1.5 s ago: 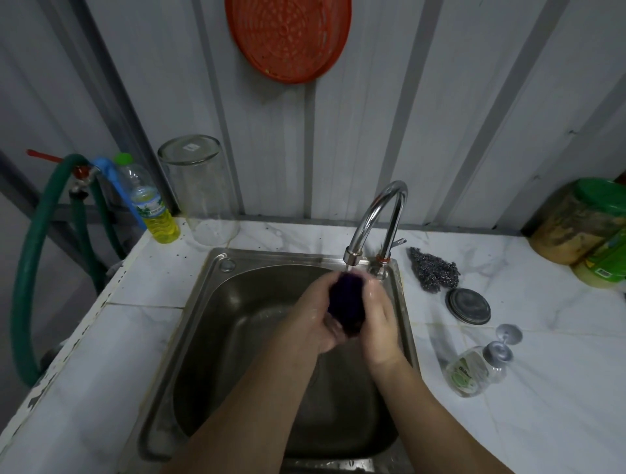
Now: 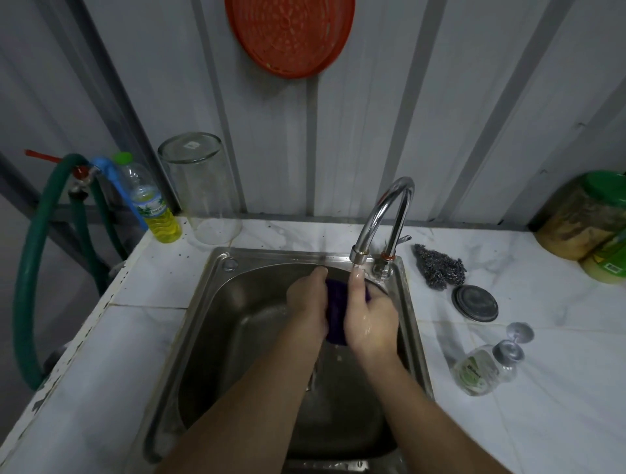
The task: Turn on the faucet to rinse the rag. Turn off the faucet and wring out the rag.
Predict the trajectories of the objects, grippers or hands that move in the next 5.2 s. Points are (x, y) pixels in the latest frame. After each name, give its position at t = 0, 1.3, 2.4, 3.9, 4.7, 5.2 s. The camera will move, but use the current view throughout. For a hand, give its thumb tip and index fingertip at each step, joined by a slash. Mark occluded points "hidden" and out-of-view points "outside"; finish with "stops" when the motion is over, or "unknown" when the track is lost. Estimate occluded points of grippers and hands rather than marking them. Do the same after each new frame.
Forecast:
purple rag: (336, 311) (345, 291) (355, 313) (359, 297) (345, 331) (347, 335)
left hand: (332, 272)/(340, 285) (343, 275)/(342, 285) (339, 271)/(372, 301) (358, 276)/(363, 273) (356, 329)/(372, 341) (374, 313)/(368, 350)
right hand: (357, 268)/(342, 297) (323, 283)/(331, 277) (348, 279)/(354, 280) (410, 186)/(379, 218) (339, 275)/(344, 279) (344, 291)/(329, 291)

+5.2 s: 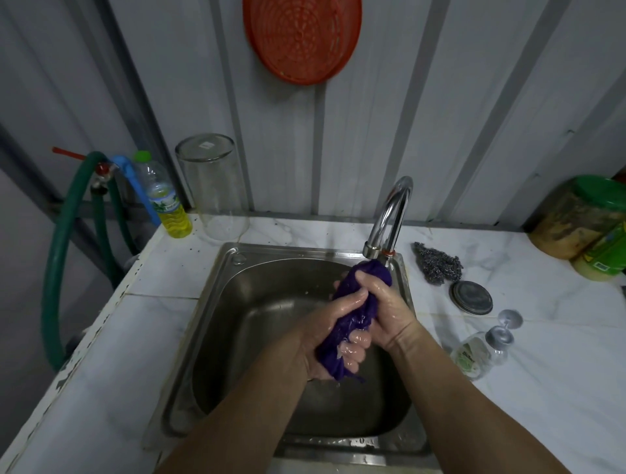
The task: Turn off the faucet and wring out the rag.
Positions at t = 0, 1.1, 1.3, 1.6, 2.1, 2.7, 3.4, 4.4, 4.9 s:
purple rag: (352, 318) (351, 325) (355, 328) (355, 323) (355, 284) (324, 298) (322, 283) (351, 368) (344, 363)
left hand: (376, 298)/(371, 330) (367, 306)/(377, 335) (372, 300)/(383, 338) (378, 337)/(366, 351) (367, 330)/(357, 325) (335, 263)/(334, 274) (355, 275)/(360, 279) (386, 349)/(378, 350) (366, 347)/(370, 339)
right hand: (350, 278)/(335, 280) (370, 271)/(346, 273) (356, 278)/(356, 275) (338, 267)/(335, 278) (347, 266)/(345, 289) (349, 314)/(363, 284) (386, 277)/(379, 269) (355, 265)/(348, 275) (364, 266)/(352, 274)

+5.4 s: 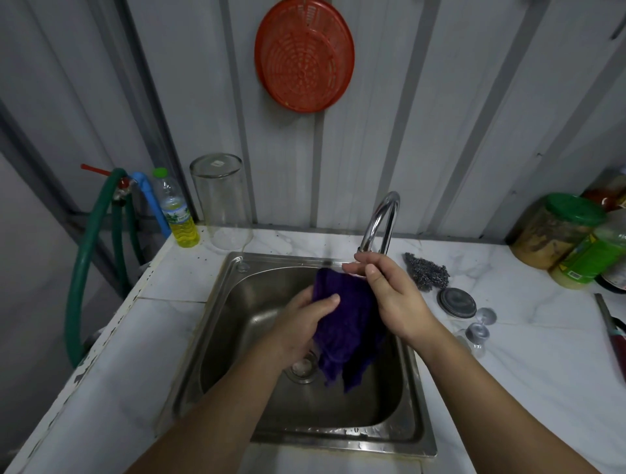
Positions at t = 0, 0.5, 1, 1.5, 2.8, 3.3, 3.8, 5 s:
purple rag: (347, 327) (354, 333) (342, 330) (342, 358) (338, 317) (319, 322) (322, 333) (345, 342)
left hand: (342, 299)/(348, 289) (309, 256)/(329, 269) (315, 308)/(325, 321) (309, 335)/(316, 309) (318, 279)/(316, 284) (317, 262)/(318, 258) (329, 304)/(319, 265) (332, 329)/(331, 321)
right hand: (367, 269)/(354, 260) (353, 300)/(349, 290) (357, 301)/(353, 265) (373, 316)/(376, 301) (385, 277)/(387, 280) (349, 319)/(339, 311) (355, 340)/(349, 299) (370, 325)/(370, 309)

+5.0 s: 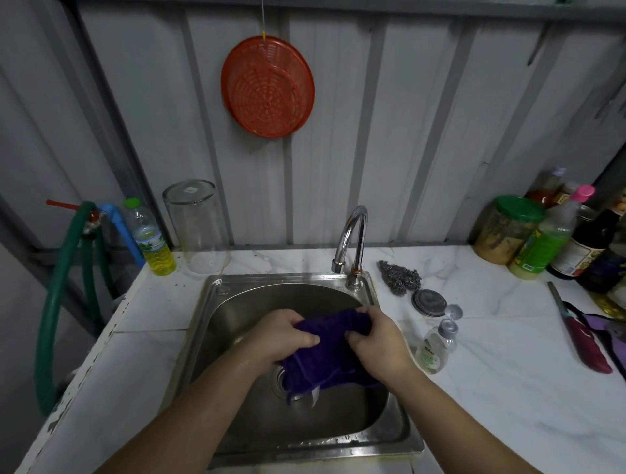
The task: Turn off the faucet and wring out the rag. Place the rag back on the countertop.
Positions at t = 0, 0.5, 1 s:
purple rag: (329, 352) (375, 391) (493, 460)
left hand: (315, 341)/(313, 333) (354, 374)/(359, 362) (446, 420)/(450, 413)
right hand: (350, 332)/(349, 317) (418, 369)/(417, 359) (534, 442)/(535, 439)

